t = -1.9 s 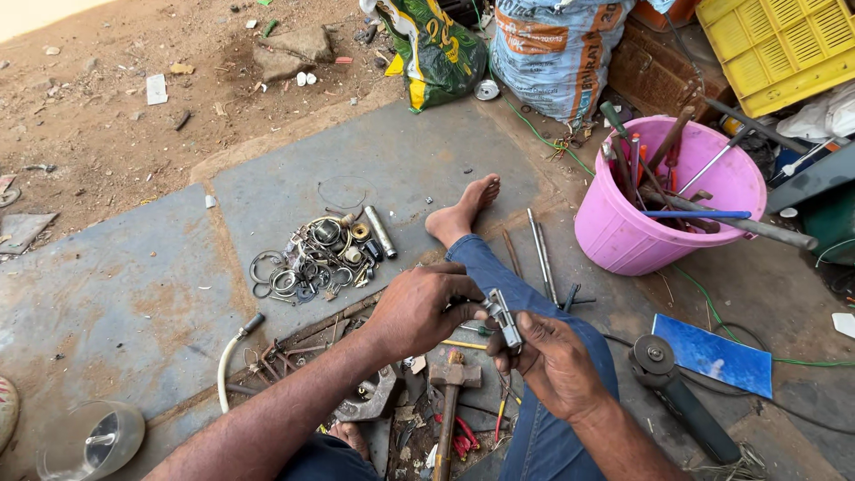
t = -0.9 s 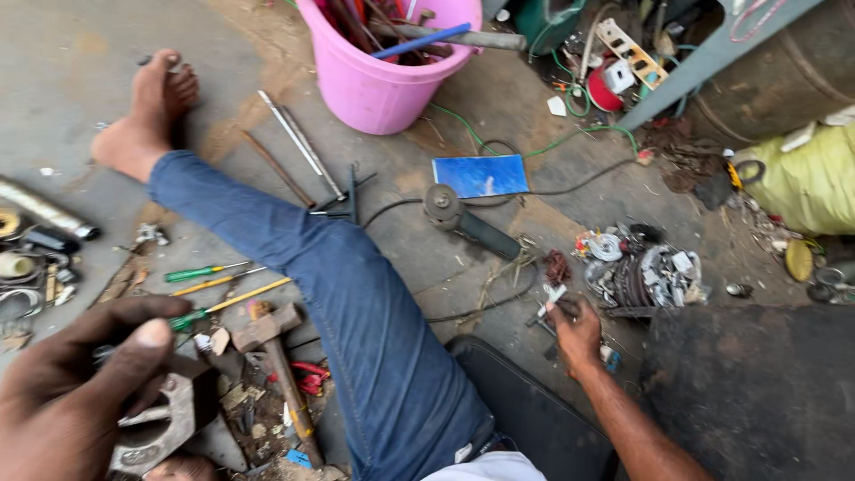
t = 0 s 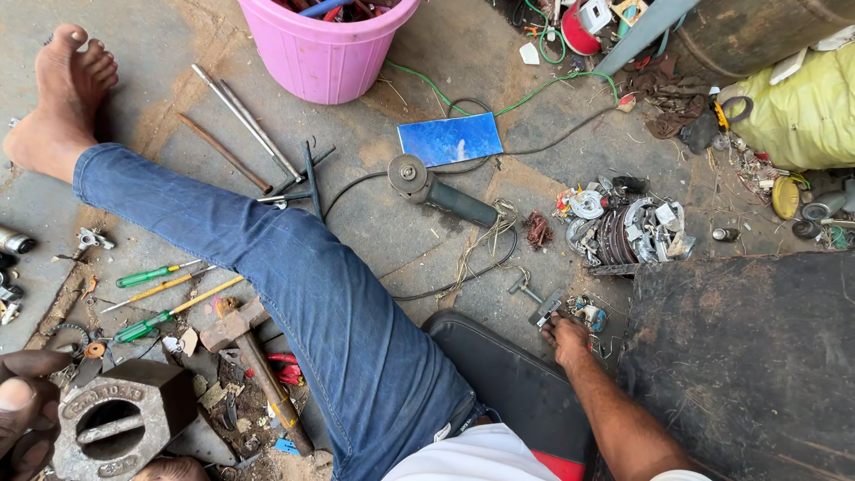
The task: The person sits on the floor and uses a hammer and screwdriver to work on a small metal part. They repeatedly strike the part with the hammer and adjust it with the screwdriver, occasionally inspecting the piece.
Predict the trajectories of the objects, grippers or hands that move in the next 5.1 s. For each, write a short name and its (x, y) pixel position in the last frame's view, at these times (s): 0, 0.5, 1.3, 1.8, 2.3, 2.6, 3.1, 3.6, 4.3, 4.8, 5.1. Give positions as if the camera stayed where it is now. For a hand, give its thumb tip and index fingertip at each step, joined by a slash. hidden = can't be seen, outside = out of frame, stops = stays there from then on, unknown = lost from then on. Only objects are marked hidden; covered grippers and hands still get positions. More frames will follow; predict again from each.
silver rectangular metal latch body: (548, 314) (548, 317) (287, 361) outside outside outside (184, 445) (214, 432) outside outside outside
yellow-shaft screwdriver with dark green handle: (160, 287) (160, 287) (160, 287) (160, 287) (160, 287) (160, 287) (160, 287) (184, 298) outside outside outside
left hand: (27, 388)/(53, 376) (29, 394)/(50, 380) (182, 446)/(162, 386) outside outside outside/(74, 469) (168, 451)/(176, 427) (200, 432)/(217, 412) outside outside outside
right hand: (550, 309)/(550, 308) (549, 317)/(554, 310) (302, 355)/(282, 331) (123, 472)/(121, 442) outside/(97, 466) (141, 396)/(144, 383) (241, 311)/(241, 302) (223, 290)/(213, 275) (142, 470)/(99, 453) outside outside

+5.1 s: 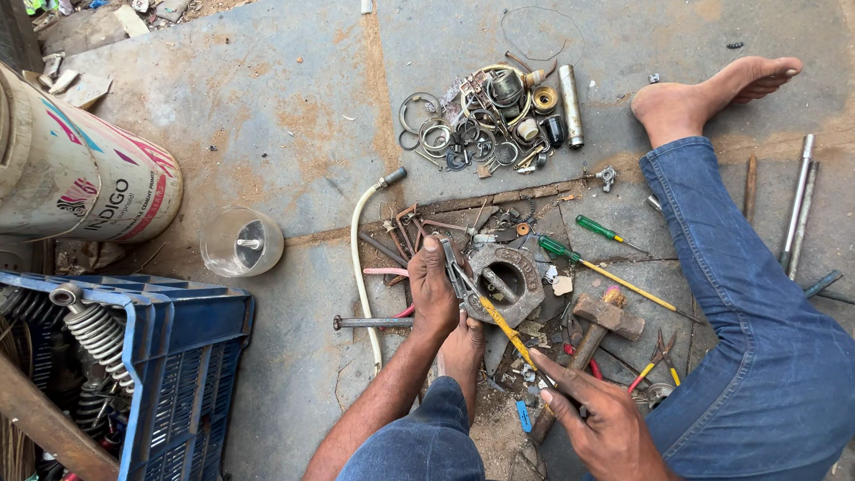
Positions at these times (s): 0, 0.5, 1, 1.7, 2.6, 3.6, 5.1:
silver rectangular metal latch body: (453, 267) (456, 273) (448, 264) (438, 273) (553, 284) outside hidden
yellow-shaft screwdriver with dark green handle: (518, 343) (520, 346) (495, 348) (516, 325) (644, 306) stops
left hand: (429, 243)/(458, 267) (433, 244)/(458, 270) (424, 237)/(449, 261) (413, 242)/(445, 272) (529, 274)/(544, 270) (520, 248)/(517, 262) (649, 362)/(647, 365)
right hand: (543, 397)/(535, 354) (543, 397)/(534, 352) (513, 395)/(511, 361) (529, 365)/(529, 332) (567, 319)/(573, 273) outside (707, 359)/(720, 347)

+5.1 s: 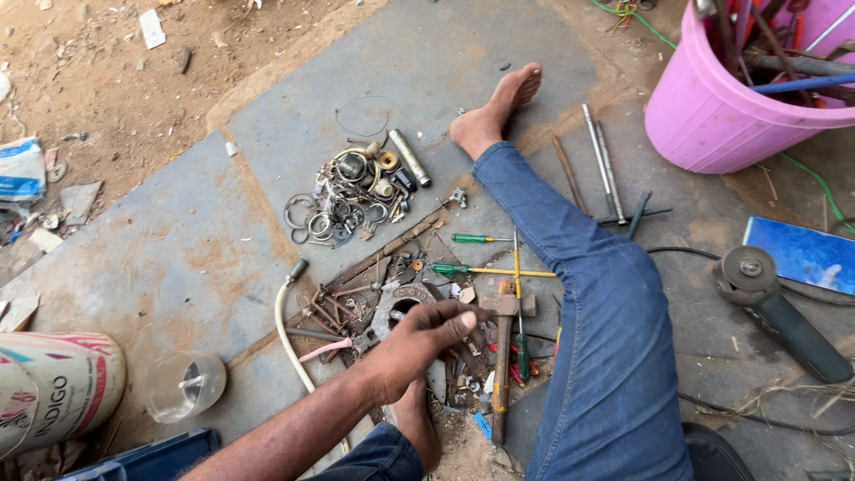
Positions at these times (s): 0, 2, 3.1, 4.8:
left hand: (472, 318)/(487, 319) (496, 51)/(512, 34) (479, 66)/(505, 52) (479, 53)/(498, 46)
right hand: (591, 278)/(595, 264) outside outside outside

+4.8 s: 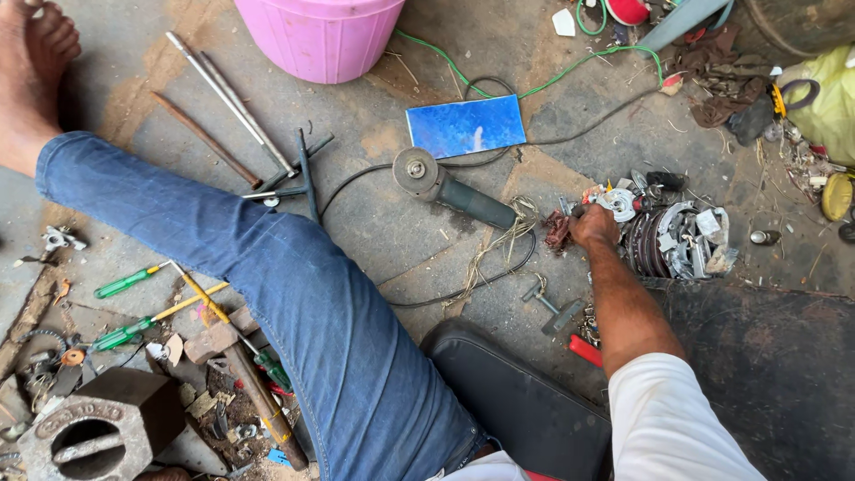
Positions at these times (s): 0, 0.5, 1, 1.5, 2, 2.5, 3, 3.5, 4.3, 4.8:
small silver metal fitting with pin: (577, 211) (485, 251) (346, 311) (113, 412) (155, 377) (188, 361) (184, 363) (180, 366) (261, 442) outside
right hand: (571, 221)/(573, 215) (631, 192)/(649, 203) (447, 116)/(459, 112) (99, 437)/(99, 418) (150, 394)/(144, 379) (188, 379)/(184, 363) (192, 370)/(193, 343) (176, 361)/(161, 367) (270, 435)/(262, 441) outside

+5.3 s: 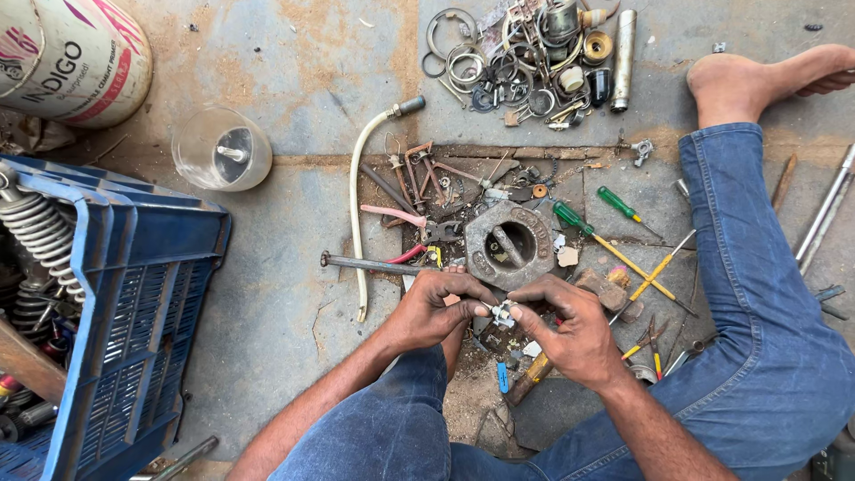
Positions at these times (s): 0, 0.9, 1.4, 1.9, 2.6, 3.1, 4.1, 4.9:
small silver metal fitting with pin: (501, 314) (506, 304) (503, 298) (500, 296) (501, 257) (480, 230) (479, 229) (492, 231)
left hand: (487, 313)/(493, 303) (490, 307)/(493, 293) (486, 298)/(490, 283) (485, 296)/(490, 280) (465, 271)/(467, 254) (461, 254)/(457, 232) (471, 241)/(465, 229) (393, 265)/(395, 277)
right hand: (513, 315)/(512, 300) (518, 303)/(511, 292) (519, 300)/(515, 289) (519, 300)/(519, 295) (512, 255)/(512, 250) (491, 226)/(492, 219) (533, 238)/(530, 227) (608, 274)/(614, 258)

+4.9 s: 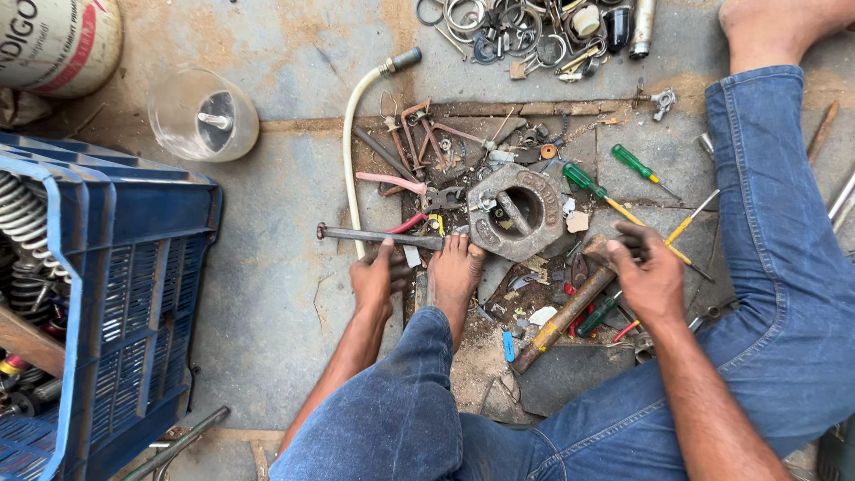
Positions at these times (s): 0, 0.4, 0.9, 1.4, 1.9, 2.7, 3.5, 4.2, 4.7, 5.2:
wooden-handled hammer: (574, 306) (574, 306) (574, 306) (574, 306) (574, 306) (574, 306) (578, 301) (588, 298) (620, 317) (621, 311)
long steel punch with flared head: (381, 237) (385, 244) (440, 201) (460, 198) (463, 200) (465, 204) (474, 218) (473, 229) (455, 229) (441, 240)
left hand: (388, 240)/(391, 252) (392, 233)/(395, 241) (460, 210)/(444, 189) (475, 208)/(467, 190) (477, 209)/(470, 190) (488, 205)/(477, 199) (491, 213)/(481, 205) (489, 215)/(479, 207) (484, 218)/(474, 206) (483, 221)/(481, 188)
right hand: (614, 247)/(621, 229) (595, 251)/(605, 235) (590, 254)/(598, 235) (593, 254)/(600, 233) (592, 253)/(600, 232) (625, 264)/(644, 261) (562, 311)/(587, 307) (578, 289)/(600, 296) (616, 319)/(603, 300) (604, 382)/(641, 255)

